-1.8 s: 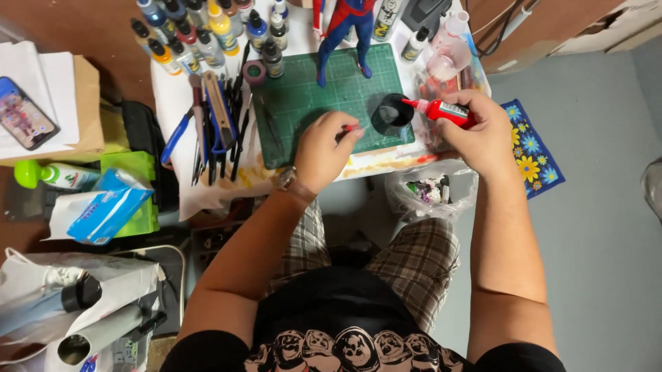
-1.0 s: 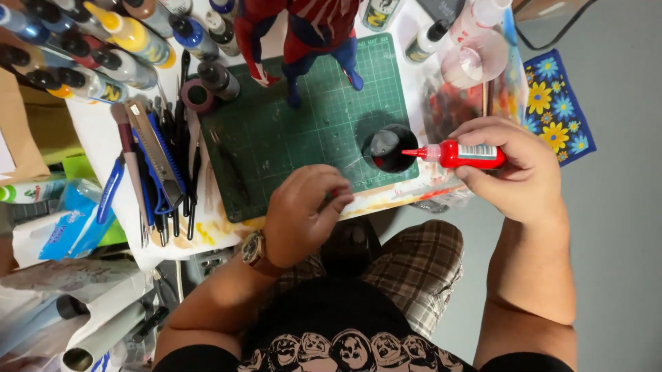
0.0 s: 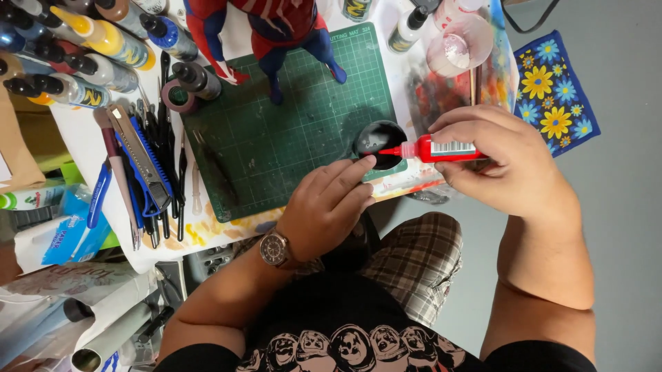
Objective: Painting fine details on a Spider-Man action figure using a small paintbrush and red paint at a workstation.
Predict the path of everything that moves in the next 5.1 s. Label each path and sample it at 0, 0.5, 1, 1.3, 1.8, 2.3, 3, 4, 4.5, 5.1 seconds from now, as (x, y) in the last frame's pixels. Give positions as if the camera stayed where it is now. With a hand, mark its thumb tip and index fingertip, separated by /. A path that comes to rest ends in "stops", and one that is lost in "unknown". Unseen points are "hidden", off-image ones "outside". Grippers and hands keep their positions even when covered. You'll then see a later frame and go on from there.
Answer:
red paint squeeze bottle: (443, 149) (440, 152) (439, 153) (439, 153) (447, 149) (422, 205) (407, 275) (460, 102) stops
left hand: (374, 198)/(368, 190) (370, 194)/(368, 186) (363, 194)/(362, 185) (356, 182)/(355, 177) (364, 173)/(364, 166) (394, 210)/(391, 201) (388, 306)/(388, 292) (368, 179)/(371, 117) (125, 182)/(131, 179) (169, 142)/(176, 143)
right hand: (438, 160)/(435, 144) (444, 167)/(433, 143) (445, 167)/(436, 147) (436, 167)/(436, 152) (444, 167)/(446, 148) (432, 233)/(433, 222) (422, 268)/(395, 262) (463, 143)/(494, 116) (280, 265)/(280, 253) (268, 272)/(267, 261)

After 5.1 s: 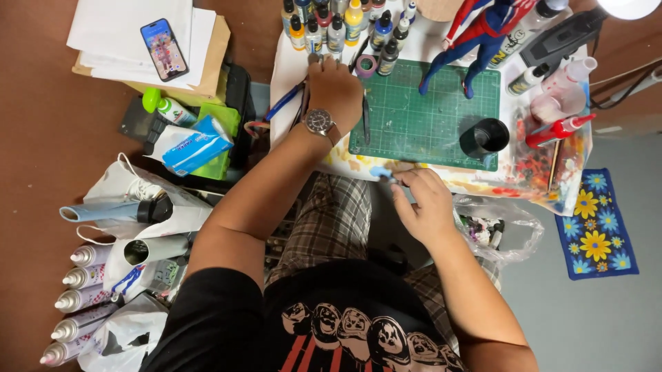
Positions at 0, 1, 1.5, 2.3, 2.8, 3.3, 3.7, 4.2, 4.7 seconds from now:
thin black paintbrush: hidden (525, 228) (581, 196) (547, 163) (538, 154) (535, 152) (540, 151) (533, 151) (533, 150)
left hand: (345, 92)/(346, 96) (477, 164)/(480, 139) (491, 165)/(505, 109) (488, 160)/(508, 111) stops
right hand: (395, 185)/(395, 178) (525, 241)/(526, 223) (588, 205)/(590, 204) (552, 165)/(549, 162) (540, 152)/(539, 150) (538, 150)/(533, 150) (544, 151)/(539, 150) (536, 150)/(533, 149) (538, 148)/(532, 149)

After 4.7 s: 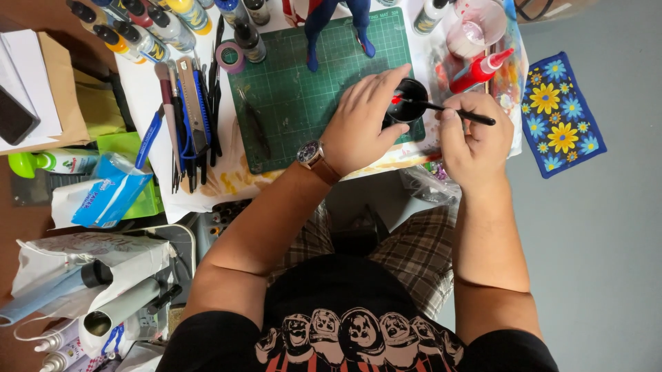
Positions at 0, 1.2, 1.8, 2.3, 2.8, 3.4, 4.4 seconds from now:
thin black paintbrush: (449, 111) (482, 111) (482, 119) (499, 136) (509, 141) (544, 258) (484, 289)
Spider-Man action figure: (333, 17) (333, 17) outside (327, 8) (222, 99) (218, 182) (256, 205)
left hand: (404, 127)/(409, 71) (389, 127)/(392, 71) (324, 31)/outside (326, 59)/(317, 65) (316, 177)/(302, 159) (321, 217)/(317, 215) (361, 235)/(347, 207)
right hand: (453, 108)/(447, 110) (509, 108)/(507, 117) (501, 124)/(495, 121) (510, 139)/(511, 144) (522, 157)/(519, 151) (536, 251)/(539, 243) (472, 290)/(477, 272)

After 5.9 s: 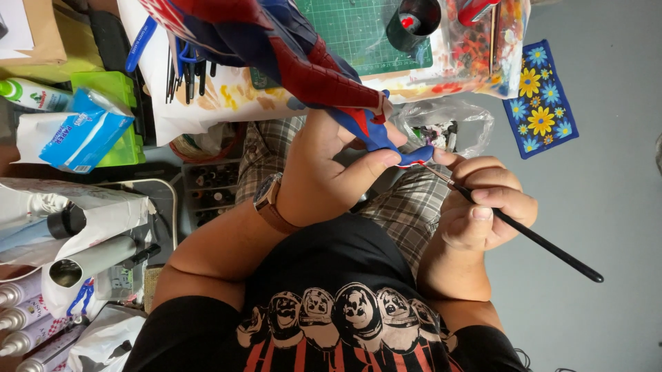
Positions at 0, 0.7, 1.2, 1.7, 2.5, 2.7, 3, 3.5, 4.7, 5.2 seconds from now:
thin black paintbrush: (512, 222) (516, 221) (527, 209) (511, 215) (511, 215) (510, 213) (509, 213) (507, 213) (516, 195) (529, 204)
Spider-Man action figure: (295, 60) (297, 58) (300, 57) (304, 55) (307, 55) stops
left hand: (393, 152)/(393, 133) (392, 153)/(390, 133) (390, 152)/(381, 121) (387, 144)/(388, 127) (388, 145)/(384, 122) (387, 145)/(384, 125) (389, 145)/(378, 118) (387, 145)/(374, 116) (381, 140)/(387, 130) (381, 144)/(392, 134)
right hand: (481, 206)/(480, 199) (483, 203)/(483, 195) (504, 200)/(502, 193) (485, 202)/(485, 194) (485, 200)/(484, 192) (482, 199)/(481, 190) (479, 199)/(480, 191) (475, 197)/(475, 189) (487, 184)/(495, 178) (491, 195)/(494, 191)

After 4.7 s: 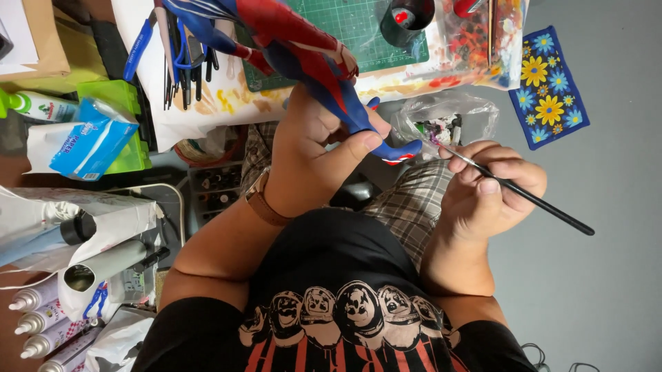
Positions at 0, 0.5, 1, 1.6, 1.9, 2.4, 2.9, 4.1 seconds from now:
thin black paintbrush: (515, 188) (529, 197) (523, 203) (520, 207) (520, 207) (520, 208) (520, 207) (525, 204)
Spider-Man action figure: (295, 52) (296, 55) (307, 57) stops
left hand: (373, 137)/(379, 126) (373, 141)/(384, 130) (374, 138)/(375, 118) (375, 140)/(362, 108) (376, 140)/(359, 106) (377, 142)/(357, 104) (374, 142)/(376, 124) (375, 143)/(376, 120)
right hand: (485, 177)/(493, 171) (488, 189)/(493, 185) (483, 189)/(487, 185) (477, 193)/(484, 188) (479, 192)/(483, 188) (478, 192)/(485, 188) (478, 193)/(486, 189) (487, 190)/(490, 186)

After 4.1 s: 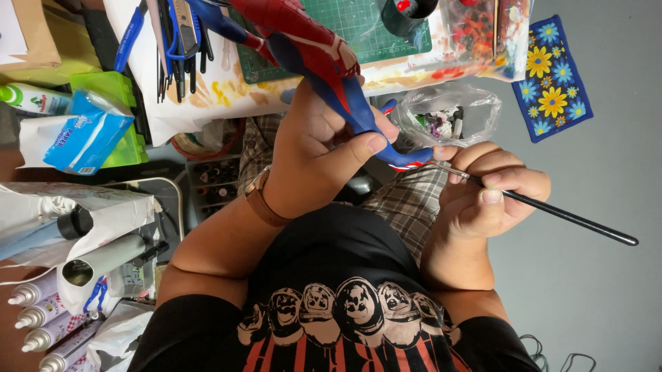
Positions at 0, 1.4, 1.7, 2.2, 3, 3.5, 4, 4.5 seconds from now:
Spider-Man action figure: (308, 52) (295, 46) stops
left hand: (377, 138)/(377, 114) (374, 137)/(389, 131) stops

